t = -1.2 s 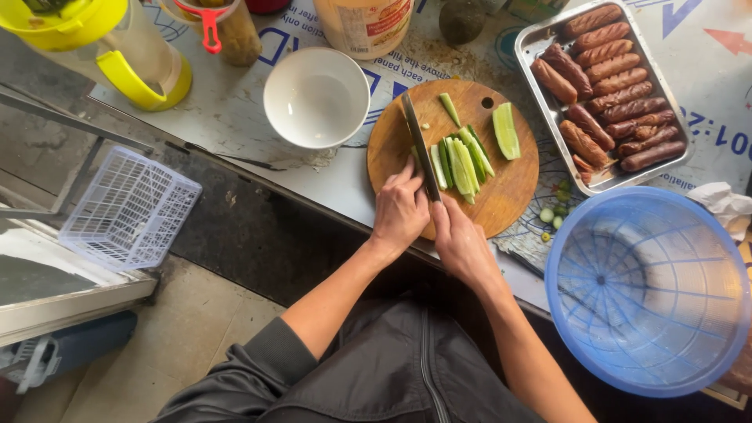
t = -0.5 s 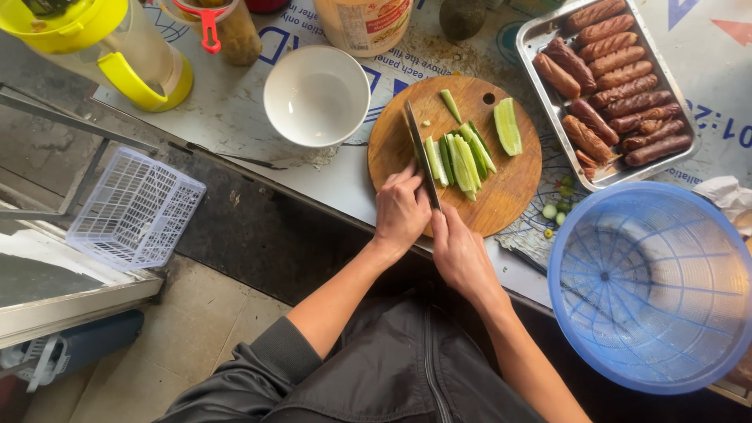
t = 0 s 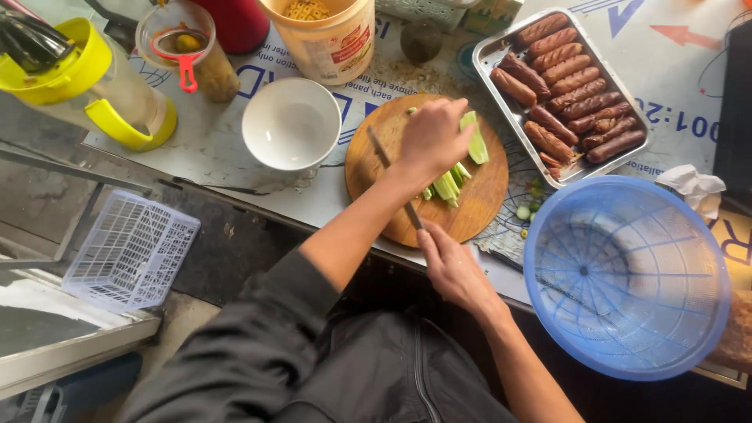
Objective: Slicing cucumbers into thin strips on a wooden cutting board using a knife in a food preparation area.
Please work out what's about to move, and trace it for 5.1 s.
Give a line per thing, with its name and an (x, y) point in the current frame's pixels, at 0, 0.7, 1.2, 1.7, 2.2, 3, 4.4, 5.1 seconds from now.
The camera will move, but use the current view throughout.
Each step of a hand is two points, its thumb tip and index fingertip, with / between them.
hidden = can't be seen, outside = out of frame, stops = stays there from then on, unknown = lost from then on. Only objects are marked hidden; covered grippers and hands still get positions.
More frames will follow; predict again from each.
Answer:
kitchen knife with wooden handle: (405, 202) (427, 187) (416, 191) (411, 193) (408, 186) (404, 190) (406, 203) (401, 198)
wide cucumber slab: (475, 139) (396, 171) (398, 177) (399, 176) (398, 176) (394, 177) (394, 179) (390, 182)
left hand: (472, 126)/(463, 103) (391, 187)/(415, 175) (394, 188)/(395, 171) (398, 193)/(402, 179) (394, 196)/(400, 180) stops
right hand: (419, 230)/(411, 218) (440, 218)/(429, 209) (425, 225)/(419, 214) (423, 227)/(418, 221) (421, 219)/(414, 212) (418, 226)/(412, 218) (416, 234)/(409, 225) (410, 233)/(405, 221)

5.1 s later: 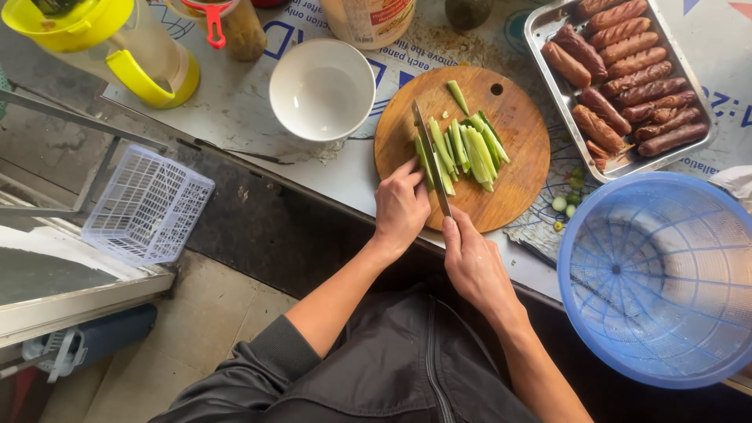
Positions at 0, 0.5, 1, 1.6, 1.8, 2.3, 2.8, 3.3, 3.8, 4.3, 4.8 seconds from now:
kitchen knife with wooden handle: (438, 181) (436, 187) (431, 174) (482, 176) (477, 184) (516, 191) (496, 196) (493, 214) (468, 220) (543, 244) outside
bunch of cucumber strips: (474, 150) (474, 150) (474, 150) (474, 151) (479, 144) (458, 149) (455, 155) (450, 140) (447, 139) (576, 123) outside
left hand: (426, 180)/(433, 164) (426, 181)/(433, 165) (421, 179)/(430, 165) (472, 170)/(455, 136) (481, 172)/(463, 142) (459, 93)/(452, 89) (439, 146)/(434, 127) (491, 160)/(464, 114) (465, 159)/(450, 113) (609, 170)/(638, 98) outside
right hand: (446, 220)/(439, 205) (449, 228)/(440, 213) (445, 205)/(437, 193) (482, 222)/(491, 195) (477, 229)/(483, 201) (506, 244)/(515, 220) (492, 237)/(502, 216) (509, 238)/(499, 221) (477, 236)/(465, 218) (546, 269)/(527, 246) outside

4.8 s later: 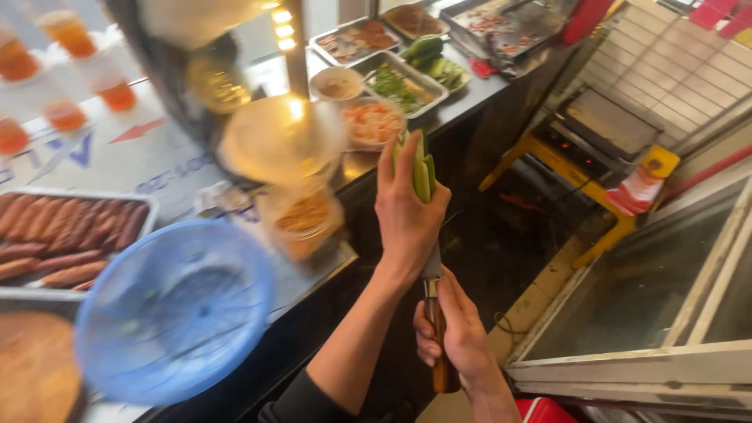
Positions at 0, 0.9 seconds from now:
kitchen knife with wooden handle: (432, 261) (454, 86)
bunch of cucumber strips: (418, 168) (453, 66)
left hand: (433, 187)/(416, 133) (460, 69)/(457, 46)
right hand: (436, 280)/(414, 267) (463, 86)/(452, 92)

